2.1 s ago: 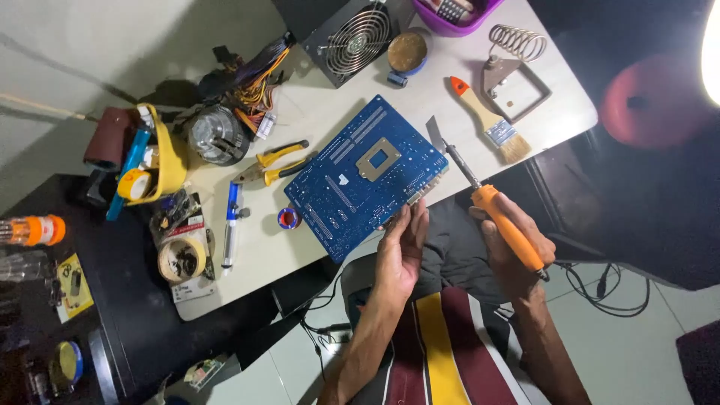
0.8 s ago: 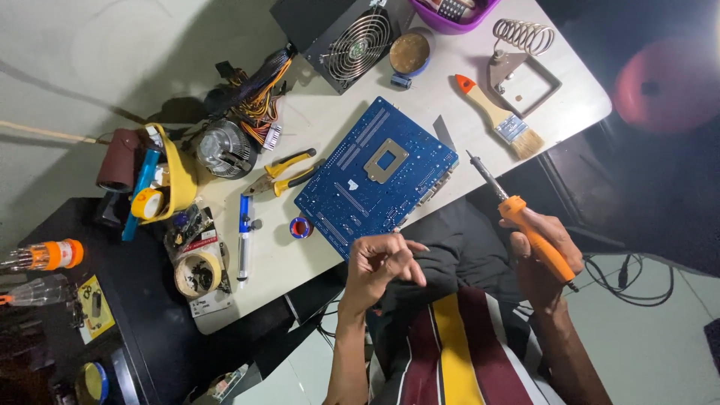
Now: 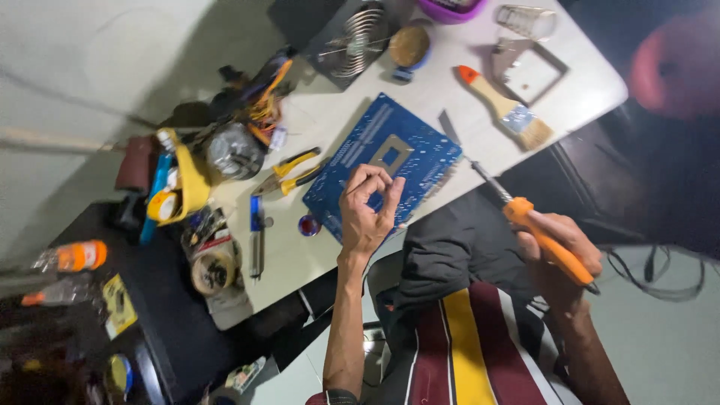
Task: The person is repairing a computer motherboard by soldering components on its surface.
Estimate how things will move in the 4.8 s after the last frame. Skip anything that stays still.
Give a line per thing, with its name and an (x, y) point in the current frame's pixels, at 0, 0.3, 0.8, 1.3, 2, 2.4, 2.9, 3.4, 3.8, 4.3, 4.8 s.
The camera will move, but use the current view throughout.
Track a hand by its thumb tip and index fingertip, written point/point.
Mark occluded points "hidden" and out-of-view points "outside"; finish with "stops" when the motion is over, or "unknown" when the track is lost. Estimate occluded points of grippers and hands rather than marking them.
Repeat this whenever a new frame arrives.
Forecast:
orange-handled soldering iron: (532, 224) (535, 219) (526, 216) (532, 214) (526, 210) (524, 215) (506, 218) (498, 221) (497, 222) (489, 218) (491, 214)
small blue and red solder spool: (309, 225) (307, 226) (303, 228) (288, 231) (279, 238) stops
left hand: (399, 180)/(390, 199) (301, 211)/(305, 202) (309, 239)/(287, 218) (300, 235)/(279, 222) (288, 242)/(267, 231) (261, 245)/(249, 234) (341, 201)/(334, 184) (396, 155)/(353, 117) (418, 149)/(359, 107) stops
right hand: (523, 235)/(532, 218) (530, 230)/(541, 210) (520, 225)/(532, 204) (527, 222)/(540, 201) (523, 221)/(534, 198) (521, 224)/(531, 205) (501, 231)/(511, 208) (485, 229)/(491, 213) (484, 229)/(490, 212) (478, 225)/(481, 210) (484, 221)/(487, 204)

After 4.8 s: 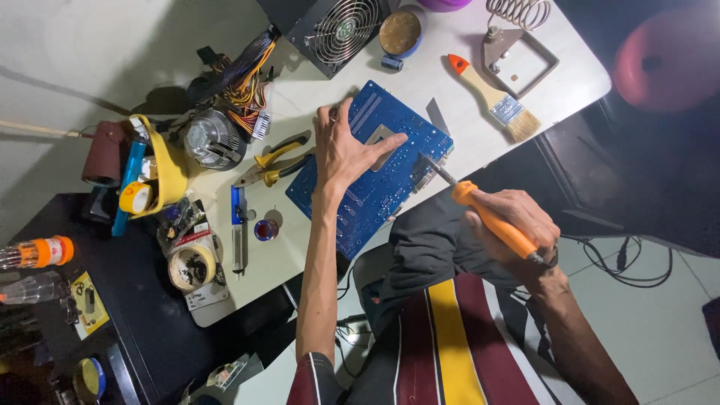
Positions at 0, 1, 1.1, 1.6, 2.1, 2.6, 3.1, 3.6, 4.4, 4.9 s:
orange-handled soldering iron: (478, 206) (494, 191) (495, 189) (494, 188) (499, 179) (510, 190) (519, 194) (529, 193) (518, 195) (521, 209)
left hand: (403, 141)/(348, 99) (403, 140)/(348, 97) (403, 140)/(347, 98) (403, 139)/(349, 97) (403, 141)/(349, 98) (403, 137)/(346, 97) (397, 142)/(344, 99) (411, 218)/(418, 204) (393, 191)/(408, 181) (385, 191)/(403, 184)
right hand: (471, 213)/(475, 196) (487, 189)/(489, 177) (488, 188)/(490, 174) (487, 185)/(488, 172) (491, 174)/(488, 164) (506, 186)/(506, 176) (512, 193)/(520, 186) (521, 193)/(526, 184) (510, 195)/(519, 177) (512, 208)/(523, 194)

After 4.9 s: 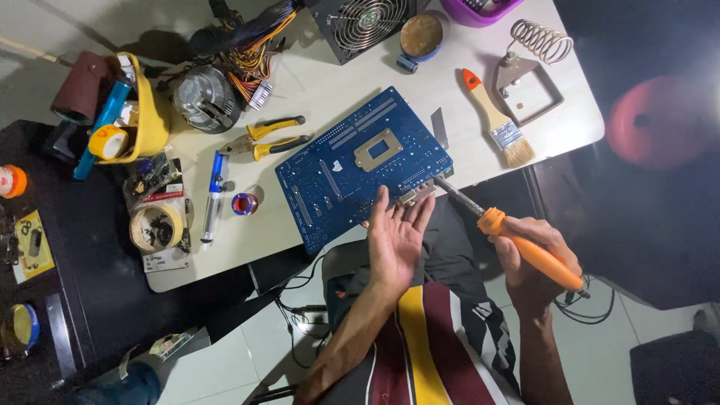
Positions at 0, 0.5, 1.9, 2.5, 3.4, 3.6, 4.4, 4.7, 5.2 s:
orange-handled soldering iron: (507, 233) (515, 236) (496, 226) (502, 222) (493, 220) stops
left hand: (382, 189)/(399, 186) (393, 189)/(400, 177) (395, 191)/(400, 183) (400, 194)/(402, 187) (401, 198)/(408, 189) (401, 197)/(410, 187) stops
right hand: (500, 231)/(512, 219) (506, 229)/(519, 219) (488, 224)/(499, 213) (494, 218)/(506, 209) (484, 216)/(489, 209) stops

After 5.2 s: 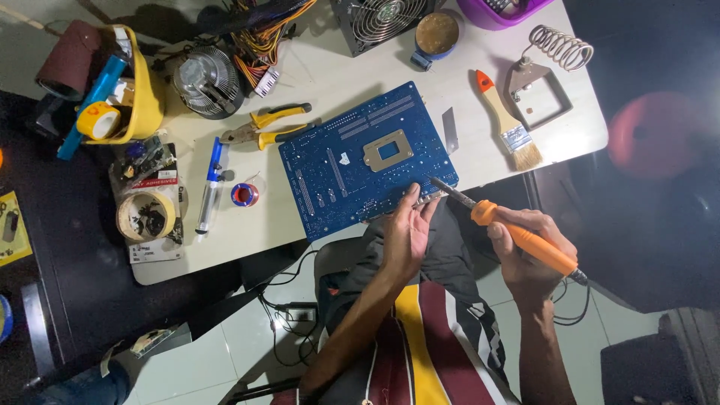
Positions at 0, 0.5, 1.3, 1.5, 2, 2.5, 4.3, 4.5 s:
orange-handled soldering iron: (503, 226) (503, 225) (505, 216) (508, 216) (505, 215) (507, 213) (514, 206) (514, 205)
left hand: (413, 192)/(417, 180) (413, 187)/(411, 175) (417, 189)/(418, 182) (415, 188)/(416, 180) (416, 191)/(418, 184) (414, 189)/(416, 182) (395, 204)/(418, 188) (403, 228)/(420, 192)
right hand: (496, 220)/(502, 212) (495, 218)/(502, 210) (495, 210)/(501, 205) (495, 208)/(501, 202) (495, 208)/(500, 202) (494, 204)/(499, 199) (515, 196)/(514, 196) (515, 195)/(515, 195)

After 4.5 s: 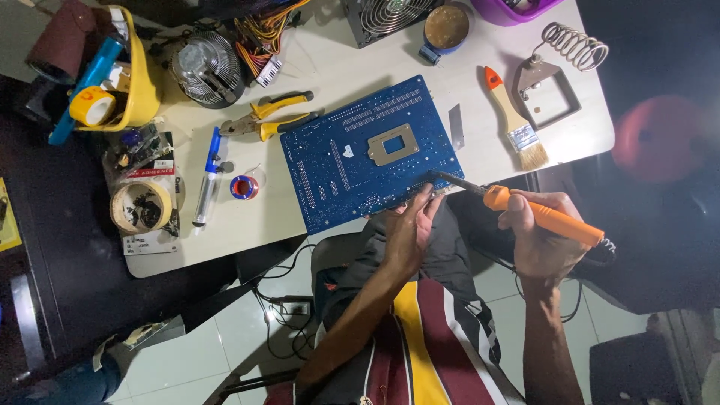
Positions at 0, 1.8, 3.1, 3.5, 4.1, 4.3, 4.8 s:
blue computer motherboard: (370, 156) (366, 154) (364, 167) (361, 164) (354, 174) (362, 168) (353, 165)
orange-handled soldering iron: (519, 206) (522, 207) (625, 200) (636, 118) (605, 90) (598, 91) (598, 91)
left hand: (402, 225)/(421, 189) (418, 195)/(430, 182) (418, 198)/(414, 181) (422, 206)/(415, 181) (413, 190)/(411, 182) (422, 192)/(415, 189) (431, 198)/(412, 176)
right hand: (521, 195)/(520, 195) (529, 200)/(525, 194) (634, 203)/(654, 189) (651, 118)/(614, 120) (610, 89)/(624, 73) (577, 120)/(597, 97) (507, 205)/(509, 158)

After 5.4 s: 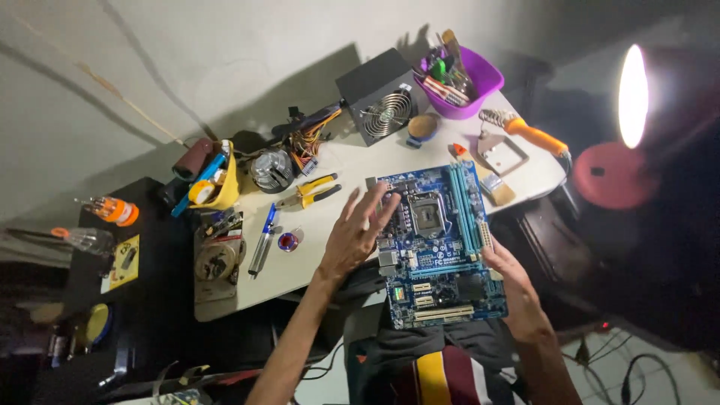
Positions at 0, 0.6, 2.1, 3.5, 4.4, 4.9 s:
blue computer motherboard: (439, 245) (431, 265) (395, 241) (400, 247) stops
left hand: (372, 215)/(398, 196) (387, 240)/(381, 216) (348, 218)/(345, 204) (358, 216)/(358, 205) stops
right hand: (490, 244)/(484, 220) (464, 272)/(454, 264) (459, 273)/(435, 276) stops

